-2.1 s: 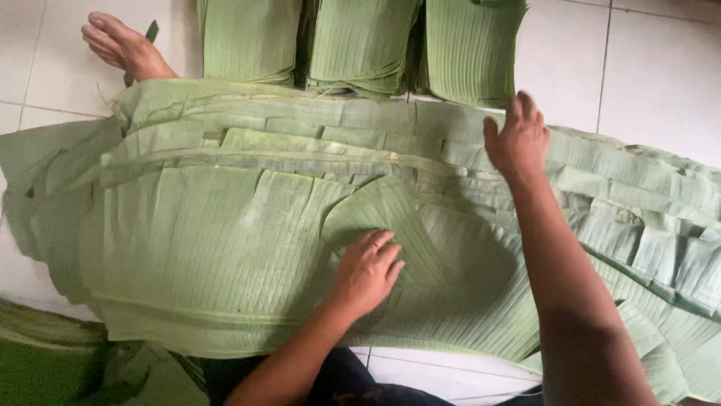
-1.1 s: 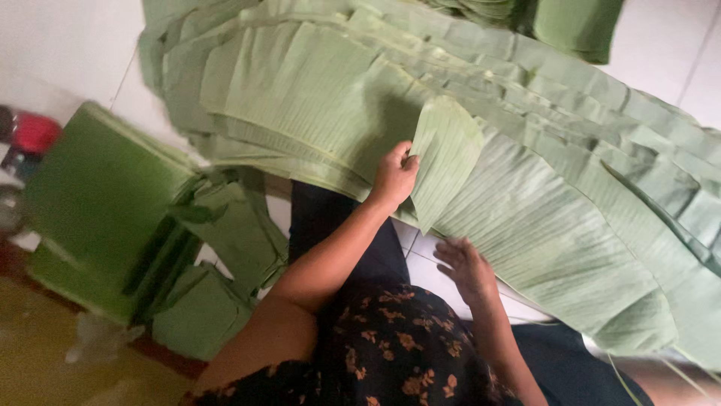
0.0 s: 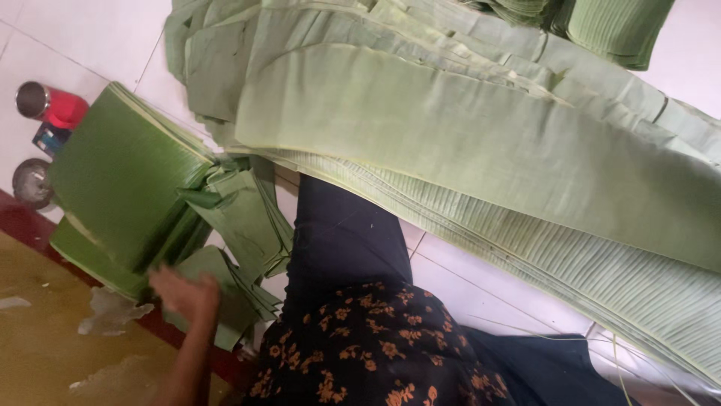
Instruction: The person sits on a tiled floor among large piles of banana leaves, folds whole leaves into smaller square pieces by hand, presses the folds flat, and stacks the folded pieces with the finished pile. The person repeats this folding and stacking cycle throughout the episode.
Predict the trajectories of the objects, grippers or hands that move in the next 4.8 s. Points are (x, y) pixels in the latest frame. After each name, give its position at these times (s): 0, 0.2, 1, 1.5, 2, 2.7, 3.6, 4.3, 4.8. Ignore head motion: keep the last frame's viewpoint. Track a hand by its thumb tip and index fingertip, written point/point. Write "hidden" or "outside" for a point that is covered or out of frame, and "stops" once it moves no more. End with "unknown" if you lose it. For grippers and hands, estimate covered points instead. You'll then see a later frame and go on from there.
pale green banana leaf: (507, 152) (552, 168) (666, 148) (681, 167) (631, 152) (609, 137) (638, 173) (610, 142) (623, 141)
left hand: (203, 272)/(160, 258) (284, 203)/(272, 176) (493, 186)/(503, 177) (505, 187)/(512, 176) (516, 112)/(527, 89) (508, 184)/(522, 157) (516, 163)/(533, 120) (496, 172)/(511, 148) (506, 193)/(526, 182)
right hand: (707, 290)/outside (693, 294)/(709, 289) (525, 196)/(518, 199) (555, 254)/(546, 251) (484, 259)/(477, 256) (577, 324)/(575, 315) (572, 284)/(568, 279) (509, 293)/(504, 282) (568, 206)/(561, 205)

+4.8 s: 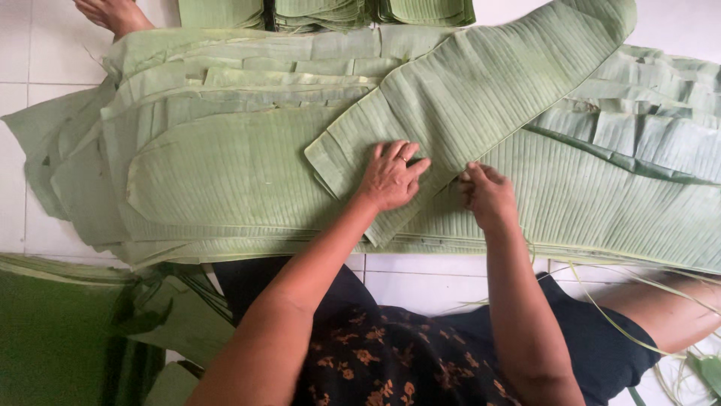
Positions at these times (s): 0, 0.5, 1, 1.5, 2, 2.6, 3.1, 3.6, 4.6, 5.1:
pale green banana leaf: (462, 107) (487, 142) (428, 131) (428, 126) (437, 129) (396, 151) (399, 155) (401, 154) (382, 161) (376, 160)
left hand: (415, 180)/(426, 163) (409, 163)/(406, 120) (399, 158)/(403, 130) (410, 170)/(422, 148) (422, 177)/(427, 146) (403, 143)/(399, 112) (406, 166)/(407, 135) (407, 149)/(403, 118) (409, 166)/(413, 138) (416, 176)/(423, 154)
right hand: (472, 166)/(468, 166) (507, 241)/(503, 240) (398, 247)/(398, 252) (498, 197)/(504, 181) (475, 170)/(473, 177) (393, 230)/(395, 236) (490, 238)/(482, 232) (453, 188)/(449, 196) (498, 264)/(497, 263) (441, 154)/(444, 151)

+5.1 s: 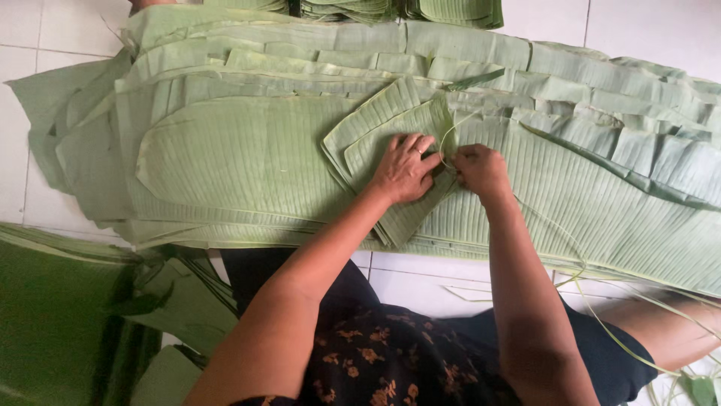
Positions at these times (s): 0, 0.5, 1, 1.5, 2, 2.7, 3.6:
pale green banana leaf: (390, 158) (391, 159) (392, 160) (396, 161) (492, 164) (437, 165) (407, 163)
left hand: (429, 176)/(439, 156) (430, 170)/(438, 146) (374, 209)/(364, 203) (380, 196)/(377, 194) (394, 192)/(396, 171) (387, 185)/(379, 172) (352, 188)/(358, 185)
right hand: (456, 157)/(458, 154) (593, 240)/(583, 243) unknown

